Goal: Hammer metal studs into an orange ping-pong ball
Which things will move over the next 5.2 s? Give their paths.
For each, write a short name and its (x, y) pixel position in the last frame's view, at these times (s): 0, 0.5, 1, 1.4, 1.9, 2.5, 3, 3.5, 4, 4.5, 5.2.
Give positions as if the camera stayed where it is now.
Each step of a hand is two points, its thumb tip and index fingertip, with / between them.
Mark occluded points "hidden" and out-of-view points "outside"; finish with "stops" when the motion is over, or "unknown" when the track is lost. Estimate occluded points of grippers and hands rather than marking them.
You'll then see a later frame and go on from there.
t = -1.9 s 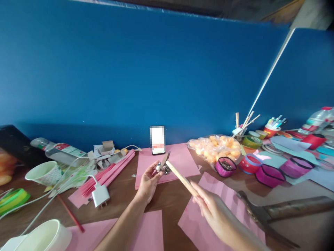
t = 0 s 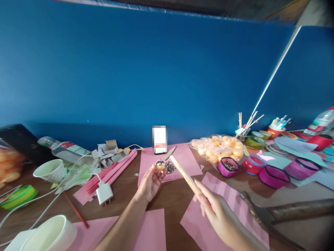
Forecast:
small wooden-handled hammer: (186, 177) (186, 178) (186, 181) (187, 178) (196, 169) (197, 167) (201, 170) stops
right hand: (201, 196)/(194, 182) (200, 196)/(193, 182) (202, 197)/(193, 183) (202, 195)/(195, 181) (206, 179)/(198, 166) (205, 172)/(199, 166) (180, 167)/(177, 166) (178, 164)/(176, 166) (178, 161)/(176, 164) (175, 162)/(175, 164) (172, 163)/(172, 165)

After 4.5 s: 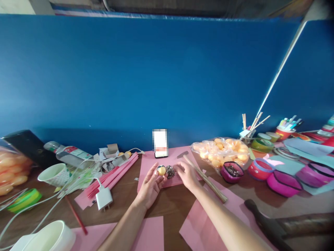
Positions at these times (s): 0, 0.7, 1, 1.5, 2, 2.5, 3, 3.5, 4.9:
right hand: (175, 166)/(175, 169) (172, 168)/(172, 170) (170, 170)/(170, 172) (169, 171)/(168, 173) (169, 172)/(168, 175) (169, 172)/(169, 175) (169, 173)/(167, 175) (168, 173)/(169, 175) (166, 177)/(168, 170)

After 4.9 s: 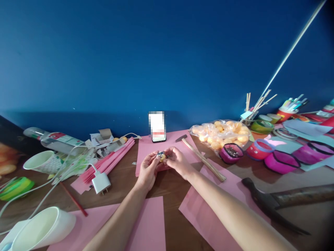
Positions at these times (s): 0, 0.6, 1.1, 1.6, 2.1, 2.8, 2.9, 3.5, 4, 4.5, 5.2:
left hand: (158, 157)/(158, 152) (160, 158)/(162, 151) (160, 158)/(161, 152) (162, 160)/(162, 153) (162, 160)/(162, 154) (162, 160)/(161, 155) (161, 159)/(161, 155) (162, 160)/(160, 151) (164, 162)/(162, 155) (165, 162)/(162, 152) (161, 159)/(162, 152)
right hand: (164, 160)/(166, 153) (166, 159)/(165, 153) (166, 158)/(165, 152) (167, 155)/(165, 151) (168, 157)/(166, 153) (166, 158)/(165, 154) (166, 157)/(165, 154) (165, 159)/(163, 152) (165, 158)/(162, 155) stops

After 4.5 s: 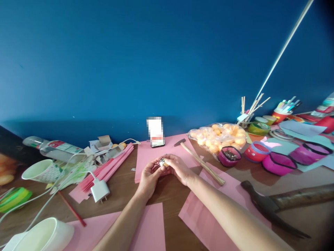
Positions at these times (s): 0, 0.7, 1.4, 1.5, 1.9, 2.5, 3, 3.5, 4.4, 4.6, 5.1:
studded orange ping-pong ball: (163, 163) (162, 163) (160, 161) (160, 161) (159, 162) (159, 162) (160, 162) (159, 162) (158, 161) (159, 161) (153, 165)
left hand: (163, 167)/(161, 157) (160, 164)/(161, 158) (158, 163)/(158, 159) (158, 163)/(156, 159) (160, 164)/(157, 158) (160, 164)/(157, 159) (161, 165)/(156, 160) (160, 164)/(156, 160) (157, 163)/(156, 157) stops
right hand: (166, 159)/(161, 159) (164, 161)/(160, 160) (164, 161)/(162, 156) (165, 162)/(164, 158) (167, 162)/(160, 158) (166, 163)/(160, 160) (166, 163)/(160, 161) (167, 162)/(161, 160) (167, 162)/(160, 158) (166, 162)/(162, 158) (158, 165)/(151, 162)

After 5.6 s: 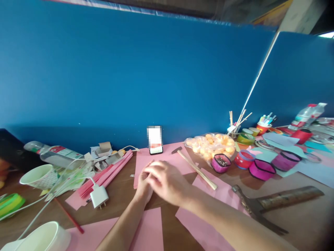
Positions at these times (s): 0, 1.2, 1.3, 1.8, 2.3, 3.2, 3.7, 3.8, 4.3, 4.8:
small wooden-handled hammer: (196, 168) (181, 175) (179, 178) (181, 172) (180, 176) (179, 177) (179, 176) (179, 177) (183, 173) (181, 176)
left hand: (156, 167)/(158, 168) (159, 170)/(155, 160) (159, 170)/(155, 160) (158, 169)/(154, 159) (157, 169)/(154, 159) (160, 170)/(155, 160) (160, 171)/(156, 161) (160, 171)/(156, 161) (160, 170)/(155, 160) (157, 168)/(154, 159)
right hand: (152, 177)/(145, 172) (199, 189)/(187, 178) (198, 189)/(185, 181) (198, 188)/(190, 174) (197, 187)/(188, 180) (197, 190)/(186, 182) (197, 198)/(186, 182) (197, 202)/(187, 186) (201, 201)/(188, 190) (197, 184)/(188, 180)

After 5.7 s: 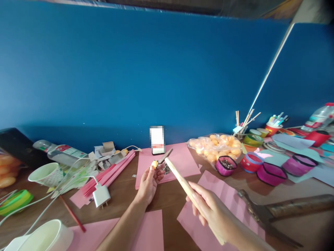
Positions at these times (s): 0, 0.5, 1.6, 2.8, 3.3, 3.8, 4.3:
small wooden-handled hammer: (184, 183) (186, 179) (186, 179) (189, 166) (200, 176) stops
right hand: (196, 190)/(186, 184) (195, 188)/(186, 183) (197, 189)/(189, 180) (187, 170)/(181, 163) (173, 158)/(168, 156) (173, 163)/(169, 165) (167, 169)/(166, 164)

